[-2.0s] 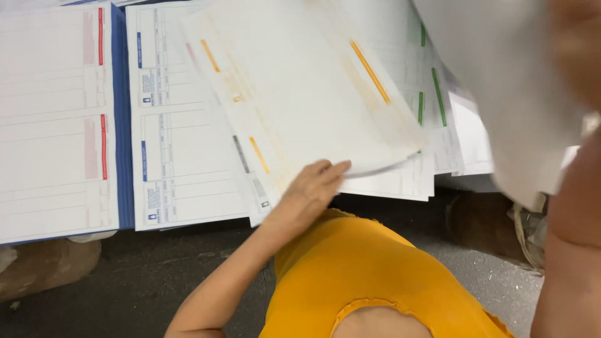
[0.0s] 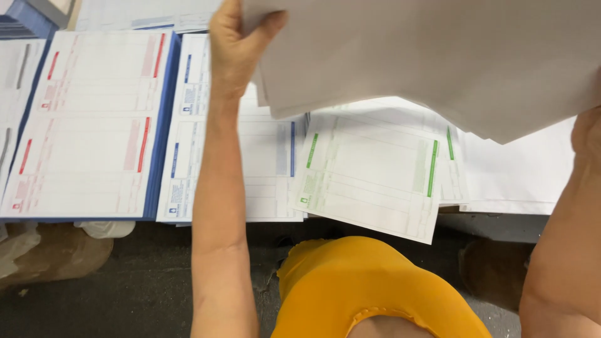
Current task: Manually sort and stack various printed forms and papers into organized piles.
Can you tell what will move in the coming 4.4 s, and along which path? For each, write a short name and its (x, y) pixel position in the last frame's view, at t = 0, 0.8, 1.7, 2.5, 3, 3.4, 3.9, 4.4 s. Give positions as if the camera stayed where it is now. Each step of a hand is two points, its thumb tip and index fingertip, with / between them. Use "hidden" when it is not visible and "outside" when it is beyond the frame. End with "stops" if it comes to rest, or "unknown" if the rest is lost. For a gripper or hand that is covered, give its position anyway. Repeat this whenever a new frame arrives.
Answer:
first set of collated colored forms: (423, 56) (470, 95) hidden hidden hidden hidden hidden hidden
green-printed form sheet: (374, 164) (374, 164) (398, 129) hidden hidden hidden hidden hidden
left hand: (286, 16)/outside (325, 126)/(310, 90) (339, 199)/(344, 178) (121, 264)/(117, 248) (50, 258)/(46, 242) outside outside outside
right hand: (563, 85)/(572, 60) (593, 130)/outside (537, 162)/(589, 146) (177, 157)/(181, 146) (52, 184)/(48, 181) outside outside outside

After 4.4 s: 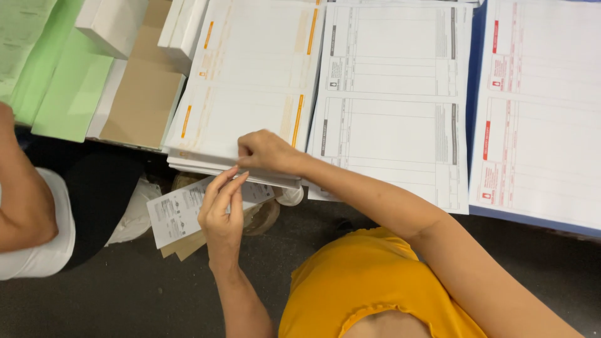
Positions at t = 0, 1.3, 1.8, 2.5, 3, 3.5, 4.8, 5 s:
third set of collated colored forms: (252, 80) (411, 87) (406, 90) (410, 84) (409, 84) (490, 61) outside outside
fourth set of collated colored forms: hidden (252, 78) (248, 79) (246, 78) (246, 77) (197, 32) (395, 86) (406, 93)
left hand: (237, 188)/(244, 174) (230, 163)/(230, 160) (210, 143)/(207, 139) (207, 130)/(212, 133) (210, 131)/(203, 116) (166, 108)/(160, 66) (350, 163)/(341, 141) (365, 169)/(368, 147)
right hand: (241, 161)/(247, 157) (402, 194)/(398, 181) (407, 174)/(418, 184) (414, 164)/(422, 171) (412, 163)/(418, 167) (565, 73)/(578, 39) (560, 225)/(552, 198) (568, 217)/(561, 204)

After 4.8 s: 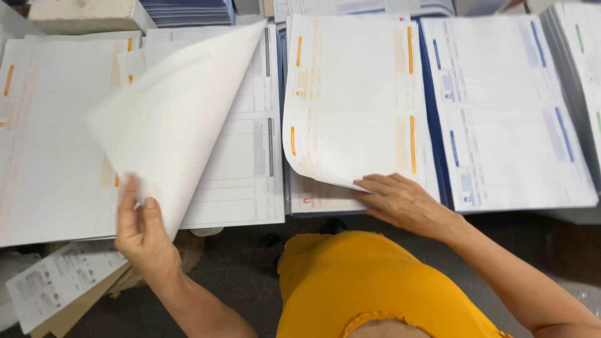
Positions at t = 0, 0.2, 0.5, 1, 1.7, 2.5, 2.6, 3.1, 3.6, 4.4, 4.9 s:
third set of collated colored forms: (355, 101) (354, 104) (347, 104) (335, 101) (492, 105) (482, 116) (480, 117) (457, 131) (449, 128) (550, 110) outside
fourth set of collated colored forms: (183, 117) (202, 121) (198, 122) (199, 117) (279, 121) (274, 135) (260, 140) (248, 151) (251, 133) (341, 108) (446, 130)
left hand: (152, 200)/(130, 181) (177, 201)/(171, 179) (190, 194)/(173, 169) (212, 180)/(208, 149) (326, 188)/(340, 176) (296, 224)/(298, 214) (280, 226)/(279, 216) (253, 228)/(248, 230) (256, 208)/(247, 212) (358, 184)/(376, 164) (471, 216)/(468, 201)
right hand: (367, 213)/(358, 190) (373, 204)/(369, 194) (373, 181)/(378, 178) (359, 166)/(370, 166) (563, 115)/(555, 132) (503, 210)/(500, 205) (508, 206)/(483, 192) (454, 239)/(449, 219) (448, 209)/(452, 209) unknown

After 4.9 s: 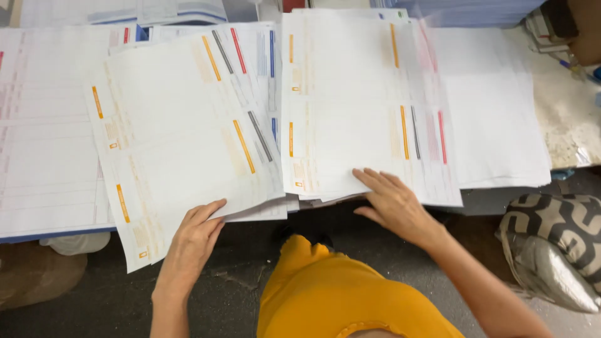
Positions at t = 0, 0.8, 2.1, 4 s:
third set of collated colored forms: (357, 105) (361, 107) (417, 66) (418, 56)
fourth set of collated colored forms: (186, 141) (196, 130) (309, 125) hidden
left hand: (223, 226)/(225, 211) (212, 219)/(208, 216) (352, 202)/(354, 195) (289, 24)/outside
right hand: (359, 204)/(371, 198) (371, 187)/(371, 181) (412, 136)/(391, 128) (515, 91)/(547, 63)

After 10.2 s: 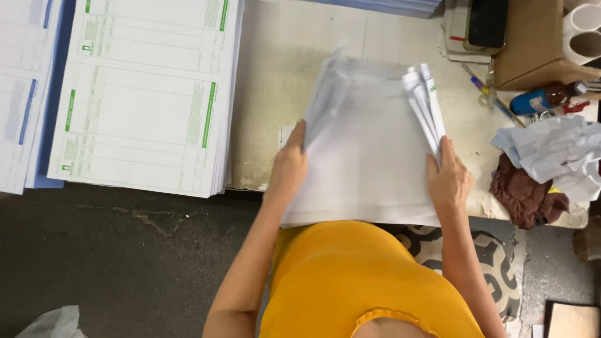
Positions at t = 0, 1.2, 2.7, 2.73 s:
stack of face-down white forms: (366, 146) (342, 136) (350, 138) (355, 137)
left hand: (303, 143)/(297, 125) (213, 123)/(206, 109) (272, 143)/(261, 118) (273, 143)/(264, 121)
right hand: (437, 153)/(450, 140) (467, 158)/(489, 137) (409, 146)/(430, 125) (417, 143)/(435, 131)

